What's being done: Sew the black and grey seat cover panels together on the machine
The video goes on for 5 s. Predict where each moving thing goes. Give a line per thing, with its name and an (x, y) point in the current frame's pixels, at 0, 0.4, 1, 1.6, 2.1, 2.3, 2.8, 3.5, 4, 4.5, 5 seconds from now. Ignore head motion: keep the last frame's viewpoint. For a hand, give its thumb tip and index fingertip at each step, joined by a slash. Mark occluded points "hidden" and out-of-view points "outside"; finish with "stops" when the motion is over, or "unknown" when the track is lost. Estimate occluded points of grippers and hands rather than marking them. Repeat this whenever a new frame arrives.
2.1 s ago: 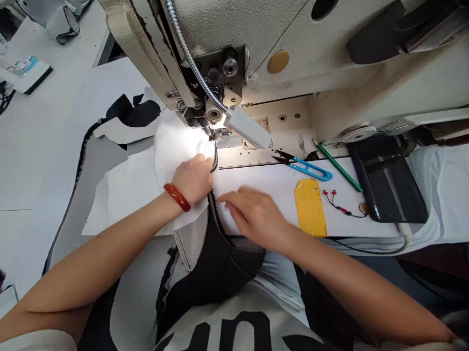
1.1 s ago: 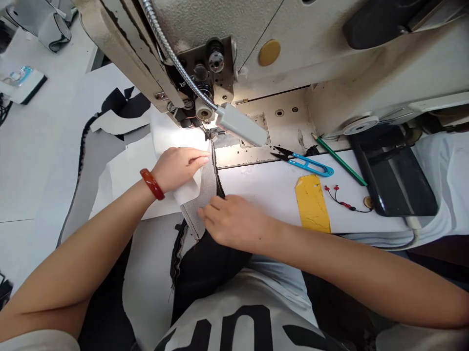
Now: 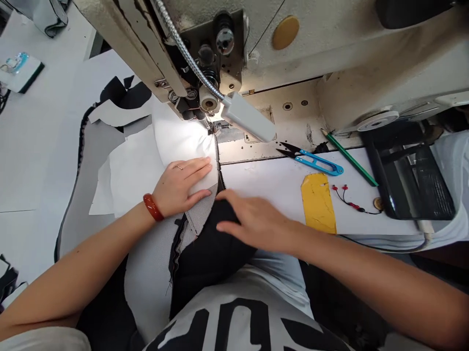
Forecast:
black and grey seat cover: (150, 239) (149, 232) (147, 246) (149, 226) (151, 205) (148, 205) (134, 205) (142, 220) (124, 182) (128, 166) (115, 158)
left hand: (210, 191)/(215, 167) (208, 189)/(211, 166) (207, 183)/(217, 174) (212, 169)/(209, 173) (210, 143)/(208, 149) (211, 137)/(207, 145) (186, 177)/(195, 156) (198, 166)/(208, 141) (204, 152)/(209, 150) (204, 144)/(209, 144) (201, 139)/(206, 140)
right hand: (219, 217)/(218, 200) (217, 214)/(206, 206) (224, 208)/(210, 190) (227, 191)/(216, 189) (222, 166)/(212, 165) (218, 161)/(211, 160) (220, 184)/(216, 162) (205, 215)/(191, 208) (185, 192)/(178, 180) (182, 181)/(168, 182) (209, 142)/(208, 142)

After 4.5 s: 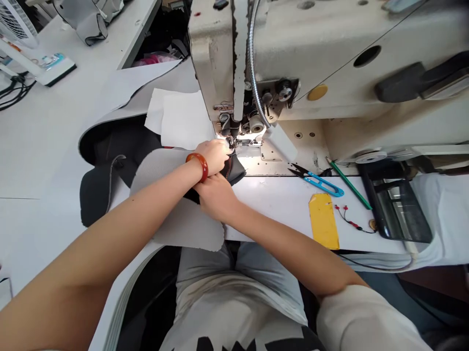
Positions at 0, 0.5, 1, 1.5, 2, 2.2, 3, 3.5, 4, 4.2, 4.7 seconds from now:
black and grey seat cover: (158, 166) (145, 157) (150, 161) (150, 165) (150, 161) (152, 157) (156, 156) (159, 147) (162, 150) (162, 154) (159, 151)
left hand: (226, 156)/(228, 157) (225, 151)/(227, 153) (222, 157)/(224, 160) (223, 166)/(223, 156) (223, 163)/(226, 155) (223, 160)/(227, 159) (231, 156)/(230, 159) (229, 155)/(232, 155) (225, 155)/(229, 154) (229, 167)/(228, 164) (229, 156)/(230, 155)
right hand: (204, 186)/(189, 185) (230, 156)/(228, 155) (233, 173)/(228, 163) (227, 182)/(224, 181) (238, 193)/(228, 177) (229, 188)/(223, 175) (234, 171)/(225, 168) (235, 180)/(226, 172) (227, 191)/(225, 186) (228, 189)/(226, 184) (230, 184)/(227, 177)

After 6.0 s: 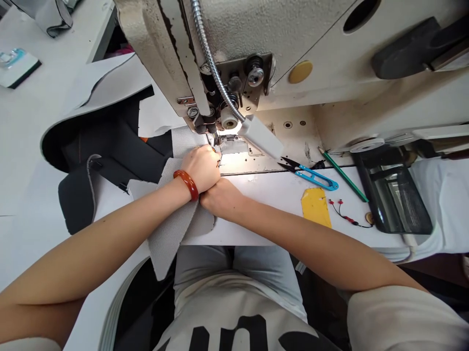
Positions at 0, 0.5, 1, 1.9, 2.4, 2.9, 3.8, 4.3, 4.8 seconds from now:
black and grey seat cover: (136, 161) (134, 150) (124, 174) (121, 169) (124, 165) (116, 161) (121, 179) (119, 168) (118, 187)
left hand: (213, 164)/(216, 165) (209, 162)/(216, 161) (214, 187)/(216, 175) (210, 182)/(216, 163) (209, 172)/(216, 152) (195, 159)/(205, 160) (204, 169)/(207, 173) (203, 157)/(208, 161) (208, 187)/(215, 190)

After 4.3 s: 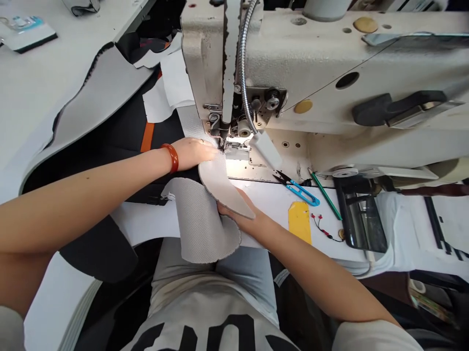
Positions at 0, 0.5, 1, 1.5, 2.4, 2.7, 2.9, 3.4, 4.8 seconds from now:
black and grey seat cover: (132, 151) (128, 169) (131, 162) (133, 148) (137, 137) (139, 133) (138, 130) (134, 122) (57, 228)
left hand: (209, 157)/(211, 162) (209, 184)/(214, 189) (191, 187)/(219, 186) (197, 164)/(219, 165) (211, 159)/(217, 159) (216, 169)/(222, 173) (214, 163)/(218, 167) (210, 147)/(218, 150) (58, 219)/(65, 197)
right hand: (215, 203)/(215, 204) (208, 211)/(203, 208) (205, 225)/(196, 212) (195, 199)/(191, 187) (202, 189)/(197, 181) (202, 192)/(199, 187) (203, 184)/(199, 179) (204, 165)/(200, 163) (151, 164)/(152, 158)

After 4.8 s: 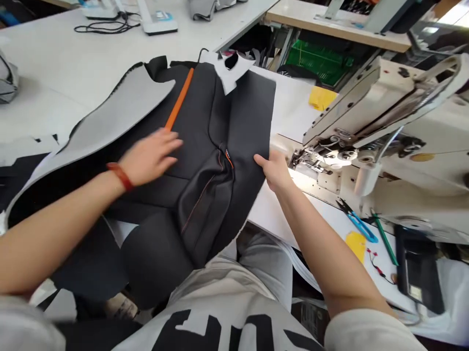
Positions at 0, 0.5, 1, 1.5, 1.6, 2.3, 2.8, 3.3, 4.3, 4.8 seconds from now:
black and grey seat cover: (172, 171) (174, 165) (182, 175) (190, 185) (199, 185) (211, 181) (239, 181) (242, 175) (237, 179) (239, 183)
left hand: (171, 164)/(176, 151) (220, 182)/(221, 168) unknown
right hand: (257, 152)/(254, 148) (265, 163)/(261, 147) (218, 214)/(215, 190) (260, 175)/(252, 162) (272, 171)/(261, 171) (277, 221)/(271, 225) (274, 240)/(263, 242) (240, 223)/(254, 237) (253, 249)/(257, 263) (248, 254)/(248, 269)

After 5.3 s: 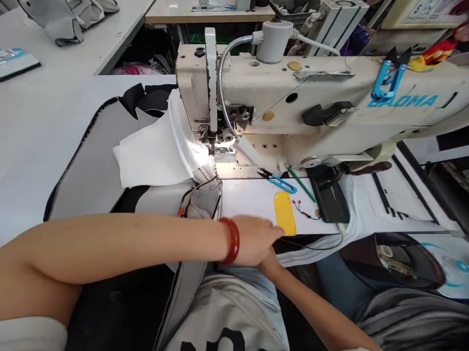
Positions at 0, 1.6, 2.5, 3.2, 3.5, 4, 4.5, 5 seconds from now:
black and grey seat cover: (143, 210) (137, 215) (127, 212) (132, 209) (133, 206) (133, 211) (133, 212) (138, 208)
white fabric strip: hidden (266, 247) (224, 210) (213, 208) stops
left hand: (256, 244)/(272, 228) (237, 180)/(245, 179) (208, 178)/(209, 177) (204, 171)/(208, 168) (206, 174)/(209, 176) (206, 179)/(206, 183) (208, 174)/(209, 175) (213, 180)/(204, 176)
right hand: (250, 252)/(246, 250) (275, 311)/(267, 306) (220, 181)/(215, 178) (213, 182)/(214, 173) (213, 183)/(212, 170) (221, 169)/(211, 169) (216, 168)/(208, 165) (213, 225)/(213, 201)

